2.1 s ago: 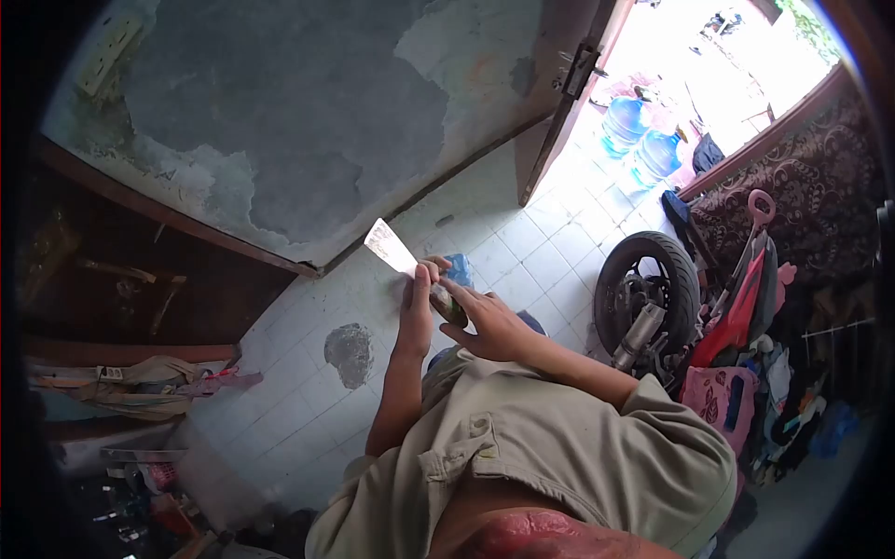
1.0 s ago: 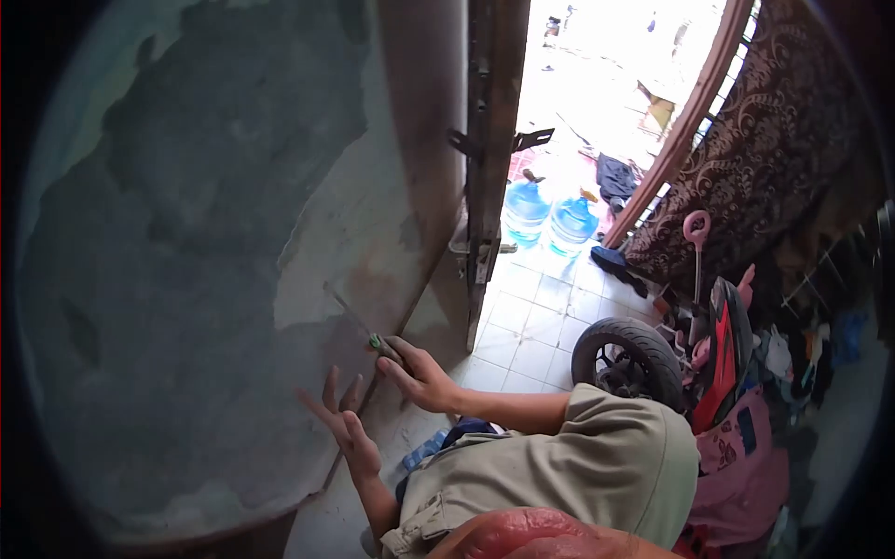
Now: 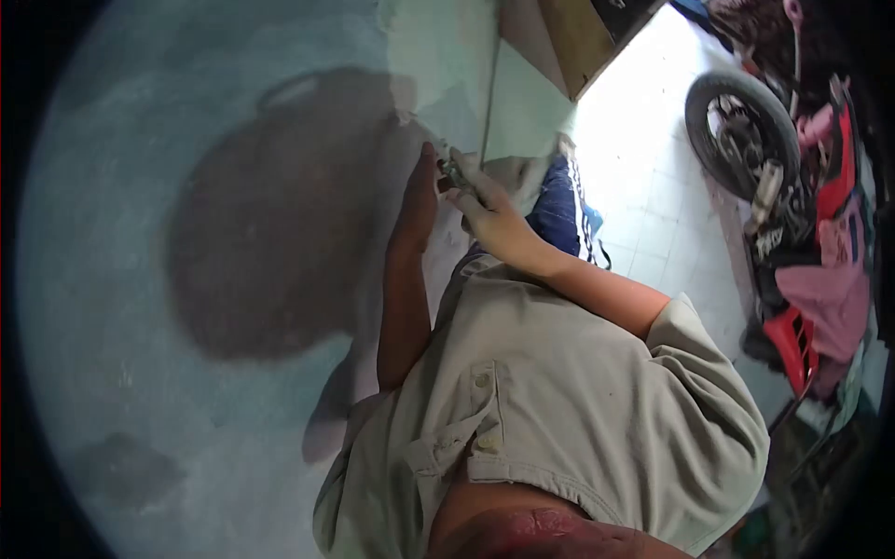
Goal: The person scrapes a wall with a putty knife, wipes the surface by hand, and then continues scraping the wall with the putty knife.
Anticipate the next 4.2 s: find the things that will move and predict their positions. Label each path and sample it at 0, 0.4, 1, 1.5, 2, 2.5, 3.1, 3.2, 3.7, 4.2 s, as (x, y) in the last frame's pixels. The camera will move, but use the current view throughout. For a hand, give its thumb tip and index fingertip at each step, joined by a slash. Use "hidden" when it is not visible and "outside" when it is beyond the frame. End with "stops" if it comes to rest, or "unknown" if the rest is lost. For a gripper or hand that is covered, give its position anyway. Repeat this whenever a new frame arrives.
green-handled putty knife: (443, 164) (435, 182) (426, 158) (439, 170) (430, 173) (436, 174) (433, 169) stops
right hand: (455, 195)/(452, 159) (445, 202)/(439, 173) (434, 179)/(430, 155) (449, 200)/(447, 164) (444, 216)/(437, 170) (452, 215)/(443, 170) (453, 215)/(444, 175) (454, 211)/(447, 168) (452, 215)/(442, 166) (462, 210)/(454, 171)

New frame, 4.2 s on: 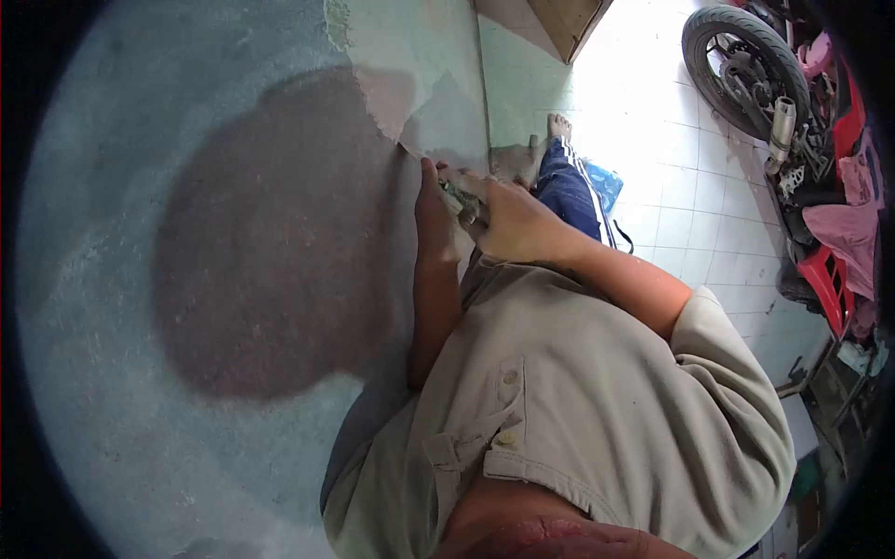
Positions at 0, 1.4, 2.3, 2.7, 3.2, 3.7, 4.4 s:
left hand: (423, 168)/(451, 171) (422, 159)/(449, 167) (422, 159)/(455, 164) (413, 163)/(449, 171) (416, 164)/(455, 170) (415, 160)/(452, 166) (418, 151)/(452, 157)
right hand: (477, 224)/(460, 182) (469, 219)/(457, 169) (475, 218)/(452, 166) (466, 222)/(445, 171) (468, 222)/(449, 175) (476, 215)/(455, 170) (467, 210)/(450, 166)

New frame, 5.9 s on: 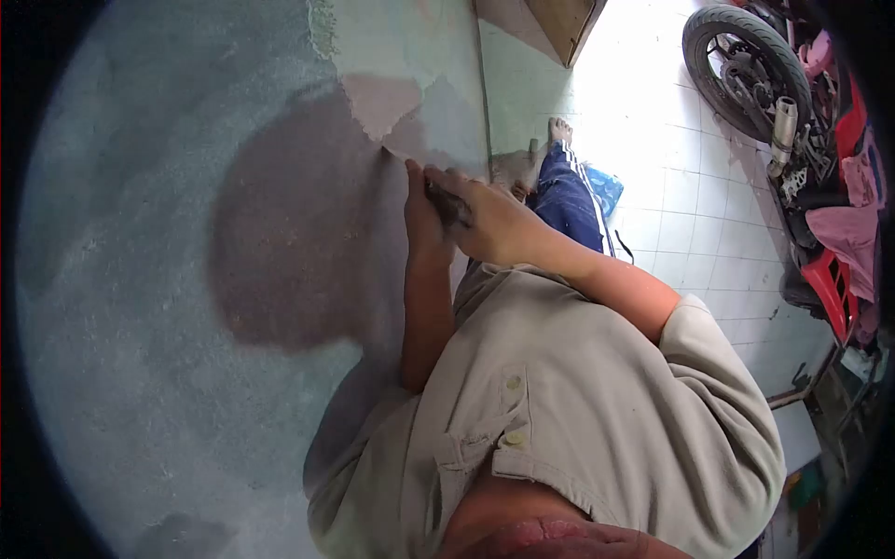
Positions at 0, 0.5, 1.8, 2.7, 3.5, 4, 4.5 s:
right hand: (455, 225)/(436, 179) (452, 211)/(436, 170) (461, 219)/(445, 166) (469, 212)/(445, 159) (453, 231)/(426, 174) (448, 227)/(427, 169) (461, 231)/(431, 179)

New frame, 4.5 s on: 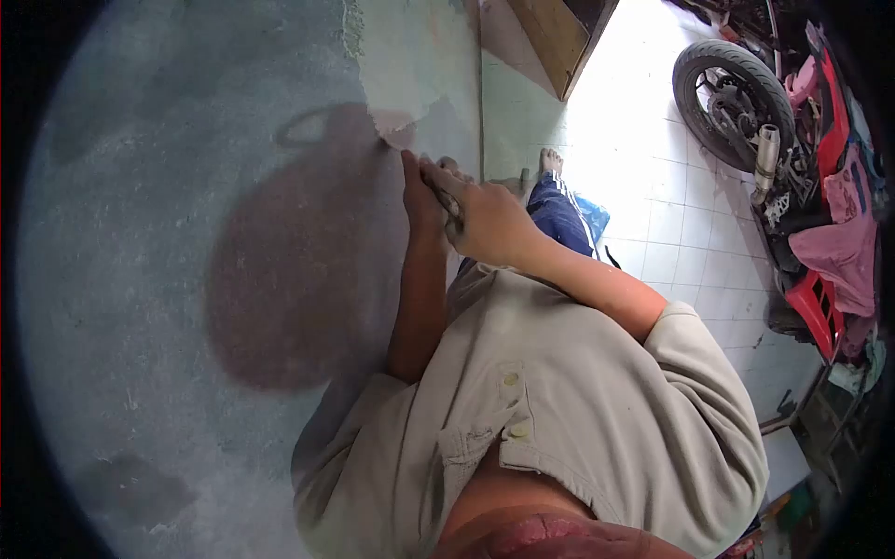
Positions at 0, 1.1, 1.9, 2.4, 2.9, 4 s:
green-handled putty knife: (422, 173) (428, 162) (430, 149) (433, 145) (433, 150) (462, 158)
right hand: (459, 221)/(435, 171) (453, 206)/(441, 162) (453, 183)/(436, 141) (459, 185)/(440, 147) (459, 194)/(438, 151) (492, 190)/(470, 147)

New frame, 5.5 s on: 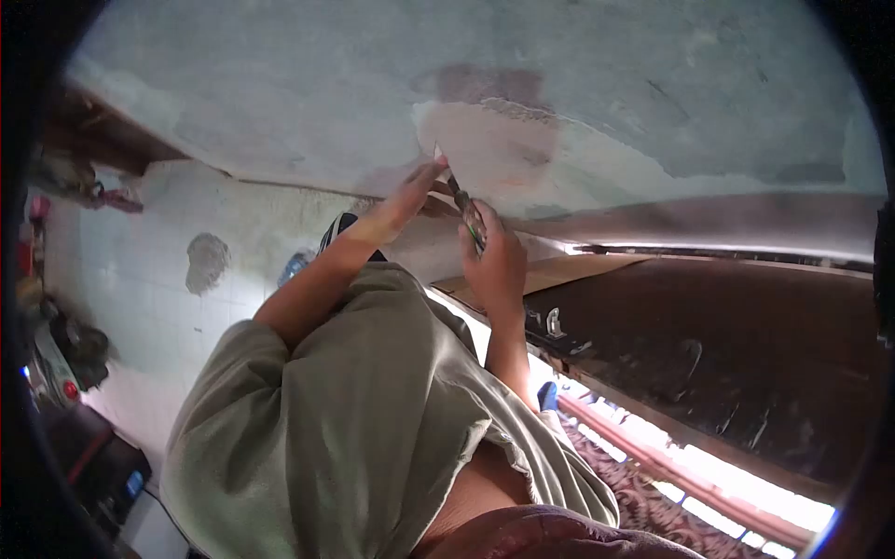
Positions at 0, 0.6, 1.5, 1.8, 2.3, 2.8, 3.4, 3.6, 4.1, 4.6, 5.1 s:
green-handled putty knife: (454, 187) (448, 145) (463, 150) (438, 156) (460, 156) (467, 154) (434, 162) (450, 159) (462, 252) (465, 261) (455, 225)
left hand: (441, 161)/(448, 172) (453, 133)/(461, 149) (474, 139)/(480, 157) (439, 138)/(454, 158) (473, 141)/(473, 160) (477, 134)/(484, 149) (439, 149)/(451, 162) (459, 148)/(465, 161) (397, 255)/(390, 244) (370, 278)/(358, 257) (405, 201)/(396, 211)
right hand: (468, 228)/(479, 202) (446, 171)/(454, 147) (458, 169)/(464, 151) (433, 180)/(442, 159) (456, 185)/(462, 155) (464, 186)/(469, 154) (452, 206)/(454, 185) (453, 196)/(460, 172) (460, 270)/(457, 276) (467, 274)/(460, 270) (458, 236)/(445, 234)

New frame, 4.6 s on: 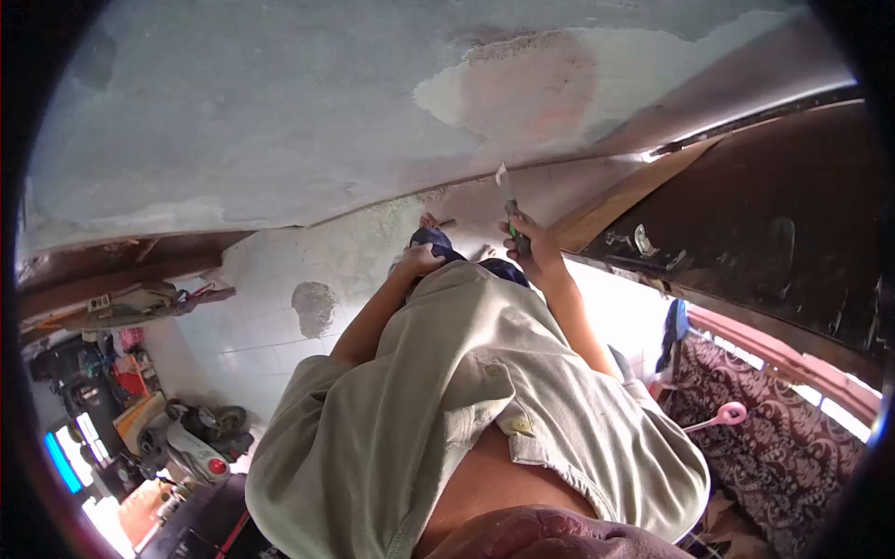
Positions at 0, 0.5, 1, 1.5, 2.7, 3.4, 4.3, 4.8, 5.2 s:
green-handled putty knife: (510, 207) (483, 176) (409, 152) (412, 153) (422, 155) (425, 156) (436, 157) stops
left hand: (445, 259)/(429, 245) (439, 176)/(441, 188) (424, 132)/(424, 159) (426, 148)/(421, 159) (437, 150)/(433, 158) (438, 153)/(435, 160) (451, 153)/(448, 164) (448, 157)/(447, 163) (457, 158)/(455, 165)
right hand: (516, 218)/(511, 217) (491, 186)/(477, 190) (399, 167)/(411, 157) (395, 166)/(416, 158) (416, 166)/(430, 155) (420, 166)/(433, 157) (432, 164)/(443, 157) stops

